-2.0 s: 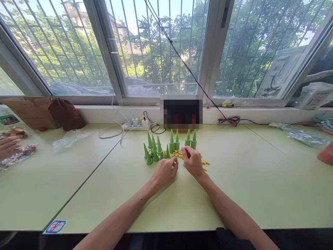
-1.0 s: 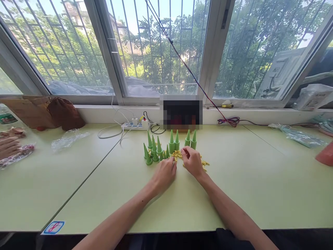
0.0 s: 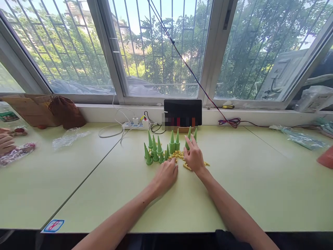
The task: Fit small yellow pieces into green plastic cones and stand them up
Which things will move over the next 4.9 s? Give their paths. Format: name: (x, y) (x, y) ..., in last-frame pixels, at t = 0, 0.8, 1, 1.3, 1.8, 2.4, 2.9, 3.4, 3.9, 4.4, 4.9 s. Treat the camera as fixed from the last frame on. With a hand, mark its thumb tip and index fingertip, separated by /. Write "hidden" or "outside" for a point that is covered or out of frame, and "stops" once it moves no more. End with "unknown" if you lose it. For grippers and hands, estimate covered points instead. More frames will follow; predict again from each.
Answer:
green plastic cone: (189, 135) (188, 135) (189, 135) (189, 134) (190, 129) (192, 125) (186, 135) (179, 149) (175, 153) (175, 150) (177, 152)
left hand: (176, 166)/(177, 167) (176, 165)/(177, 166) (177, 165)/(178, 166) (178, 164)/(179, 166) (179, 165)/(180, 165) (179, 163)/(182, 159) (176, 161)/(181, 156) (182, 162)/(178, 150) (179, 159)/(177, 154) stops
right hand: (186, 148)/(185, 136) (186, 147)/(185, 137) (187, 147)/(185, 136) (188, 146)/(185, 135) (189, 143)/(186, 132) (191, 139)/(188, 127) (188, 146)/(183, 138) (182, 151)/(177, 149) (183, 151)/(178, 146) (180, 158)/(176, 158) (179, 161)/(177, 165)

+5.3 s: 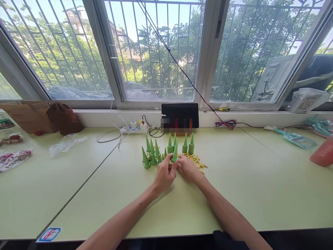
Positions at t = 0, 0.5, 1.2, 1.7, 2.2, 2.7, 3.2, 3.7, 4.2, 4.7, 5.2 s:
small yellow piece: hidden hidden hidden (182, 147) (177, 151) (176, 154) stops
left hand: (178, 162)/(176, 157) (178, 162)/(177, 158) (178, 162)/(176, 158) (176, 159)/(174, 155) (176, 159)/(173, 155) (177, 159)/(173, 155) (176, 159)/(171, 154) stops
right hand: (178, 164)/(176, 167) (179, 164)/(175, 165) (180, 161)/(176, 161) (184, 150)/(180, 149) (180, 154)/(176, 154) (180, 154)/(177, 155) (180, 154)/(176, 154) (179, 154)/(177, 156) (179, 153)/(178, 158) (179, 153)/(182, 162) (178, 154)/(177, 159)

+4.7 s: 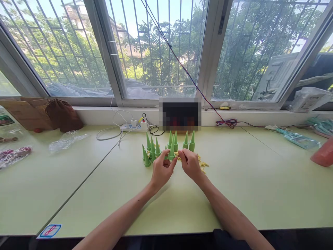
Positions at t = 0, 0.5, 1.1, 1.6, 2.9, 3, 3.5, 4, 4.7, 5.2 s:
left hand: (178, 159)/(172, 154) (175, 157)/(170, 152) (177, 158)/(172, 152) (177, 158)/(172, 153) (173, 155)/(174, 152) (172, 155)/(173, 151) (172, 154)/(172, 151) (176, 158)/(175, 152) (178, 160)/(177, 155) (175, 156)/(173, 152)
right hand: (180, 152)/(182, 160) (178, 152)/(177, 157) (179, 153)/(181, 161) (179, 153)/(183, 163) (180, 151)/(182, 161) (180, 152)/(180, 160) (177, 155)/(177, 154) (181, 151)/(184, 160) (181, 151)/(184, 159) (178, 153)/(178, 150)

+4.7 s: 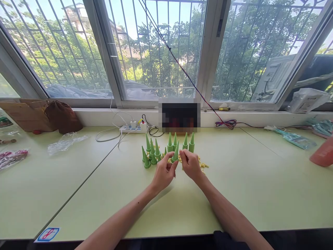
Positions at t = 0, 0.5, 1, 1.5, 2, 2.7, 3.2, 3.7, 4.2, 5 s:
left hand: (178, 161)/(176, 156) (175, 157)/(173, 154) (174, 157)/(173, 153) (174, 157)/(172, 154) (174, 157)/(172, 152) (175, 158)/(175, 150) (173, 157)/(174, 149) (172, 156)/(171, 153) (170, 155)/(172, 166) (176, 159)/(173, 166)
right hand: (181, 152)/(183, 160) (178, 154)/(178, 151) (178, 154)/(175, 150) (177, 154)/(175, 153) (178, 154)/(176, 158) (179, 154)/(180, 161) (180, 153)/(180, 161) (180, 152)/(179, 159) (177, 155)/(175, 159) (181, 153)/(183, 161)

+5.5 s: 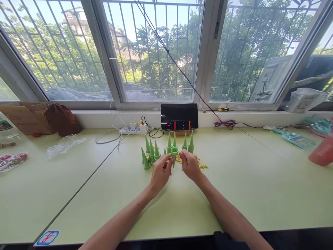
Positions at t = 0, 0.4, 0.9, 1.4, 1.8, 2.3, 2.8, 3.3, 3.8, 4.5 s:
left hand: (174, 159)/(174, 162) (166, 154)/(173, 169) (165, 152)/(174, 171) (167, 153)/(175, 170) (168, 154)/(176, 170) (170, 155)/(175, 166) (172, 156)/(174, 164) (173, 158)/(175, 159) (175, 159)/(177, 153) (174, 161)/(179, 153)

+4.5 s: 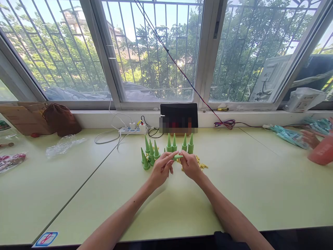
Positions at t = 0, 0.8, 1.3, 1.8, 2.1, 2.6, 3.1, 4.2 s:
left hand: (174, 161)/(179, 153) (170, 156)/(171, 167) (172, 156)/(172, 167) (175, 159)/(171, 166) (176, 161)/(172, 164) (174, 161)/(173, 163) (173, 157)/(172, 161) (171, 155)/(178, 166)

